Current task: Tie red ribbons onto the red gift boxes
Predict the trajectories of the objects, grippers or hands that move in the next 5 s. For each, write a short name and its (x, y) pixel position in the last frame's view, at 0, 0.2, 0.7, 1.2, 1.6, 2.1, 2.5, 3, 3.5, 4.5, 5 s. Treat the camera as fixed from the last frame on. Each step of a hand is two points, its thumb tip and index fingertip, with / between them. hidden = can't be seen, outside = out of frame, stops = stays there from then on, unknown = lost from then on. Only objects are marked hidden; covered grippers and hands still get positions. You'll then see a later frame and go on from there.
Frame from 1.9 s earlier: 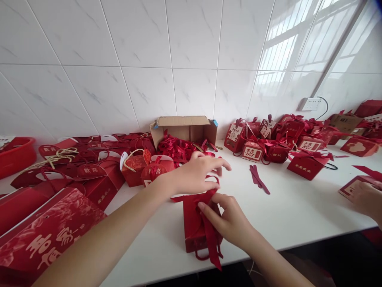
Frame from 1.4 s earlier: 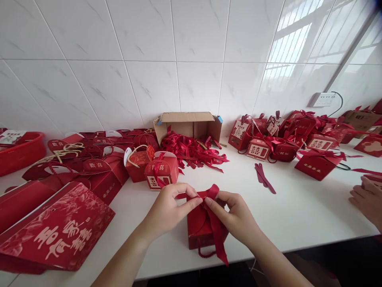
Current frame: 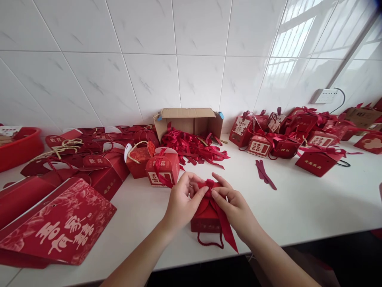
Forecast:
red gift box with cord handle and ribbon: (207, 211) (207, 210) (205, 215) (203, 217) (202, 218) (202, 216) (201, 217) (201, 221) (201, 219) (205, 218) (207, 217)
left hand: (204, 188)/(201, 187) (207, 193)/(208, 191) (202, 193)/(207, 196) (200, 196)/(205, 199) (195, 195)/(207, 196) (189, 190)/(200, 190) (195, 201)/(195, 199) (199, 217)/(197, 210) (202, 202)/(191, 199) (209, 201)/(190, 199) (211, 207)/(206, 201)
right hand: (211, 190)/(208, 202) (213, 188)/(208, 201) (220, 194)/(216, 185) (212, 192)/(207, 187) (219, 201)/(195, 205) (217, 208)/(194, 208) (209, 209)/(191, 210) (209, 214)/(195, 220) (209, 216)/(195, 220) (219, 196)/(224, 201) (224, 192)/(235, 199)

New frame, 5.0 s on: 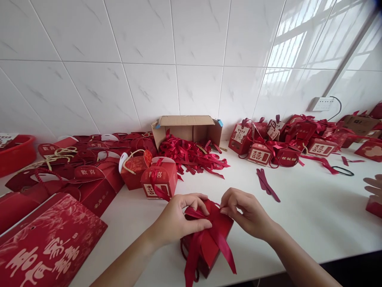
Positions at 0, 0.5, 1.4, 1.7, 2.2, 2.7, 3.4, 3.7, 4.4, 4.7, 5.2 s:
red gift box with cord handle and ribbon: (207, 238) (207, 238) (206, 237) (205, 239) (208, 240) (228, 229) (238, 215) (250, 213) (332, 182) stops
left hand: (211, 227)/(206, 218) (213, 215)/(209, 220) (213, 225)/(204, 221) (202, 207)/(196, 215) (178, 184)/(185, 188) (186, 188)/(191, 191) (201, 203)/(203, 208) (202, 203)/(203, 214) (206, 205)/(206, 218) (205, 208)/(202, 205) (169, 179)/(149, 168)
right hand: (226, 209)/(238, 217) (226, 211)/(240, 217) (225, 212)/(236, 213) (234, 213)/(228, 201) (241, 263)/(213, 188) (261, 251)/(226, 187) (246, 253)/(261, 202) (262, 232)/(262, 196) (326, 201)/(335, 200) (306, 213)/(310, 208) (208, 246)/(203, 211)

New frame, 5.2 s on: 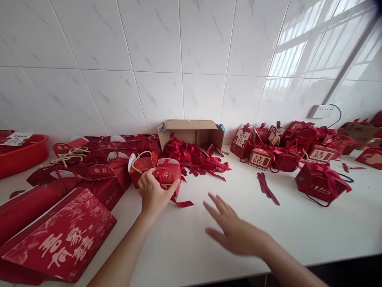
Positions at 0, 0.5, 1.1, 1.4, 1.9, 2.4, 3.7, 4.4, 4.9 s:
red gift box with cream label and ribbon: (165, 178) (203, 203) (208, 208) (208, 209) (210, 210) (210, 209) (213, 213) (218, 213) (223, 218)
left hand: (173, 179)/(155, 168) (197, 212)/(186, 181) (187, 216)/(193, 207) (181, 203)/(177, 197) (172, 183)/(171, 181) (167, 186)/(167, 182) (189, 139)/(191, 138) (203, 131)/(207, 129) (195, 128)/(202, 133)
right hand: (208, 241)/(204, 209) (220, 182)/(215, 192) (229, 198)/(221, 193) (228, 195)/(220, 189) (240, 178)/(241, 180) (235, 178)/(238, 179) (247, 137)/(238, 141) (246, 125)/(243, 128) (252, 122)/(249, 123)

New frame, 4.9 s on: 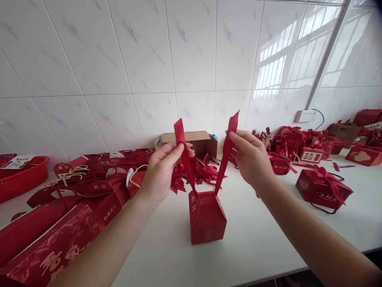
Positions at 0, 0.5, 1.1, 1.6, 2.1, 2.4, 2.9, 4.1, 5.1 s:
red gift box with cream label and ribbon: (207, 218) (204, 228) (203, 227) (203, 225) stops
left hand: (184, 144)/(190, 147) (200, 155)/(204, 166) (198, 164)/(200, 154) (188, 157)/(188, 144) (149, 207)/(149, 197) (180, 205)/(181, 200) (194, 209)/(189, 197) (198, 207)/(188, 201) (201, 202)/(199, 185)
right hand: (231, 135)/(229, 136) (209, 155)/(203, 156) (213, 158)/(203, 162) (217, 163)/(200, 159) (265, 208)/(264, 213) (247, 197)/(240, 192) (217, 204)/(221, 212) (235, 203)/(234, 216) (208, 203)/(206, 210)

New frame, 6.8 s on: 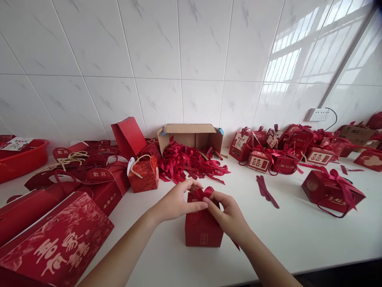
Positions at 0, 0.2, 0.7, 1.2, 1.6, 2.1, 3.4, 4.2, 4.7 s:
red gift box with cream label and ribbon: (204, 222) (204, 221) (205, 221) (205, 221) (205, 223) (205, 222) (205, 230) (203, 233) (203, 234)
left hand: (207, 202)/(204, 191) (207, 203)/(204, 199) (206, 204)/(204, 194) (206, 203)/(199, 204) (207, 202)/(201, 203) (206, 200)/(204, 201) (204, 207)/(205, 209) (201, 210)/(204, 209) (199, 211)/(204, 208)
right hand: (204, 198)/(210, 211) (206, 199)/(207, 209) (207, 199)/(209, 211) (208, 197)/(209, 207) (210, 199)/(213, 196) (209, 203)/(205, 201) (220, 202)/(218, 203) (215, 204)/(210, 198) (218, 212)/(205, 209)

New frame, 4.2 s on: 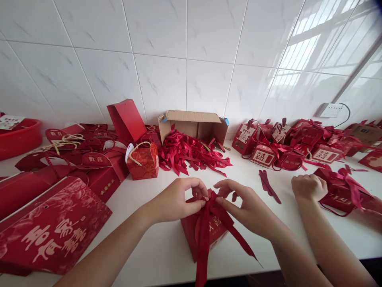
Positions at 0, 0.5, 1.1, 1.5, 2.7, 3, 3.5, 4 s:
left hand: (204, 202)/(207, 201) (201, 203)/(207, 200) (198, 198)/(201, 199) (201, 207)/(201, 207) (214, 197)/(199, 203) (213, 199)/(200, 204) (212, 205)/(197, 204) (211, 198)/(198, 201)
right hand: (219, 197)/(213, 190) (222, 205)/(209, 201) (222, 212)/(200, 216) (221, 213)/(201, 220) (223, 204)/(220, 200) (218, 200)/(219, 202) (222, 192)/(225, 200) (223, 192)/(225, 199)

